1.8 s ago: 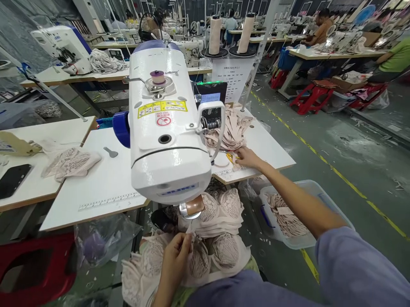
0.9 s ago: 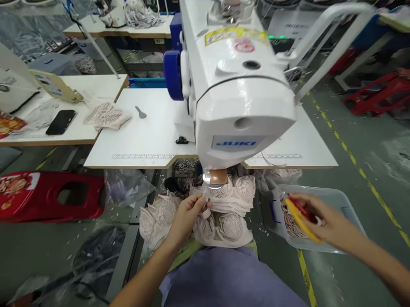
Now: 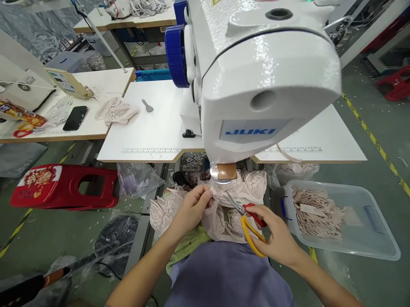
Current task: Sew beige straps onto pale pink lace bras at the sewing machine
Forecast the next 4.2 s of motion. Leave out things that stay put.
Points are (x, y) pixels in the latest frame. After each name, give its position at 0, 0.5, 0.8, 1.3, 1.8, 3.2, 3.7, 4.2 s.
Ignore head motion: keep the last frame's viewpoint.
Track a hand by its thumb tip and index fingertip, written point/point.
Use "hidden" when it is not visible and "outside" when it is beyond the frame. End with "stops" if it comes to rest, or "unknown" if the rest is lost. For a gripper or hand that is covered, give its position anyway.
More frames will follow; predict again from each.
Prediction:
red and yellow handled scissors: (249, 221) (232, 213) (250, 213) (262, 137) hidden hidden hidden hidden
pale pink lace bra: (224, 222) (218, 222) (225, 218) (236, 219) (247, 220) (248, 194) (237, 198) (239, 200)
left hand: (211, 190)/(209, 203) (213, 191)/(211, 202) (206, 187)/(208, 196) (203, 188)/(210, 188) (243, 198)/(236, 213) (220, 174)/(219, 173) (209, 174)/(215, 171) (212, 174)/(219, 173)
right hand: (250, 228)/(244, 210) (233, 219)/(226, 204) (250, 213)/(243, 201) (263, 142)/(264, 137) (250, 189)/(233, 192) unknown

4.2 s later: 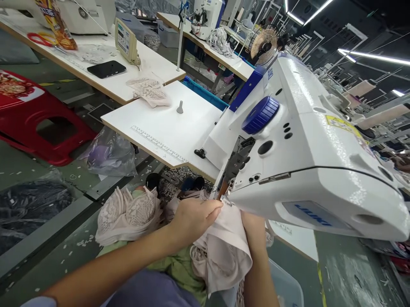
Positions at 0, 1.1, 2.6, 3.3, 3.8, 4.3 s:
pale pink lace bra: (223, 246) (199, 254) (193, 279) (234, 294) (247, 294) (223, 290)
left hand: (216, 206)/(219, 208) (203, 248)/(208, 231) (236, 293)/(213, 288) (254, 283)/(231, 280) (251, 259)/(221, 257) (238, 261)/(212, 263)
right hand: (235, 200)/(230, 201) (225, 251)/(221, 250) (211, 253)/(213, 250) (266, 251)/(264, 245) (314, 255)/(290, 245) (248, 255)/(232, 254)

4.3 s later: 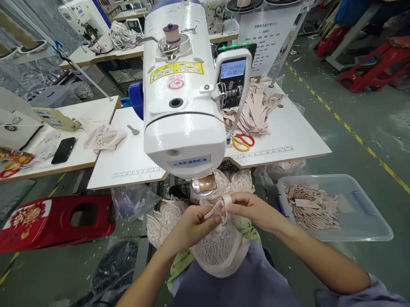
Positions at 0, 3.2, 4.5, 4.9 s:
pale pink lace bra: (219, 242) (214, 207) (221, 201) (226, 204)
left hand: (222, 216)/(209, 229) (198, 192)/(205, 191) (214, 198)/(210, 182) (214, 195)/(212, 179)

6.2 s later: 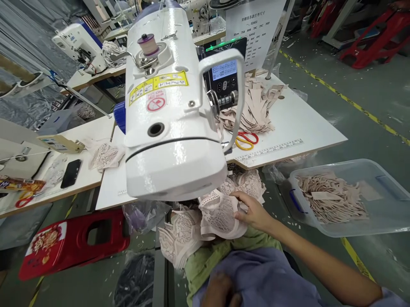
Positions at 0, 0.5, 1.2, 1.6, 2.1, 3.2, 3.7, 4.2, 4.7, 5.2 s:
pale pink lace bra: (222, 215) (225, 215) (244, 304) (205, 255) (216, 236) (216, 230) (212, 228) (203, 228) (192, 230) (195, 228)
left hand: (237, 297)/(236, 294) (238, 297)/(236, 297) (233, 259)/(243, 259) (126, 216)/(128, 222) (86, 235)/(91, 237) (230, 246)/(245, 238) (223, 240)/(224, 225) (216, 234)/(220, 242) (203, 228)/(211, 233) (206, 225)/(209, 215)
right hand: (234, 214)/(226, 201) (239, 204)/(235, 207) outside (241, 245)/(249, 251) (260, 202)/(266, 196) (217, 215)/(219, 216) (222, 225)/(224, 227) (222, 234)/(223, 226) (230, 215)/(229, 218) (213, 225)/(210, 227)

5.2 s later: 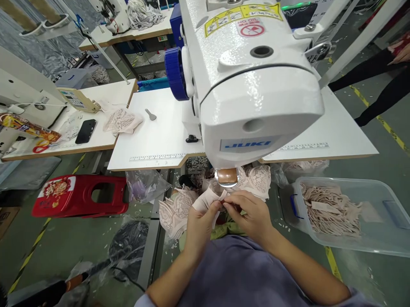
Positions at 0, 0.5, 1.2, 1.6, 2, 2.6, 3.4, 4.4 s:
pale pink lace bra: (208, 201) (212, 204) (214, 199) (216, 197) (218, 198) (218, 200) (209, 193) (210, 183)
left hand: (220, 199)/(221, 193) (227, 210)/(229, 211) (228, 203)/(227, 207) (229, 203)/(231, 208) (231, 205)/(232, 212) (235, 199)/(228, 204) (210, 235)/(197, 186) (222, 194)/(230, 177)
right hand: (226, 202)/(222, 203) (231, 209)/(230, 212) (233, 204)/(231, 208) (240, 203)/(243, 203) (238, 205)/(239, 203) (237, 204)/(235, 206) (236, 189)/(237, 192) (236, 173)/(231, 177)

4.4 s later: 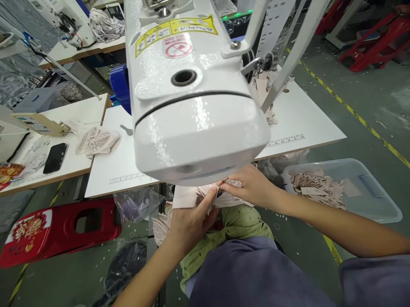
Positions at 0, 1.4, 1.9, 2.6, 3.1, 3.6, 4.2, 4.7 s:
pale pink lace bra: (195, 197) (181, 210) (193, 206) (209, 200) (203, 197) (222, 213) (209, 204) (216, 215)
left hand: (210, 206)/(216, 187) (216, 201)/(213, 189) (215, 201)/(211, 182) (219, 201)/(212, 180) (223, 207)/(203, 186) (235, 228)/(235, 230) (216, 207)/(219, 221) (210, 205)/(207, 220)

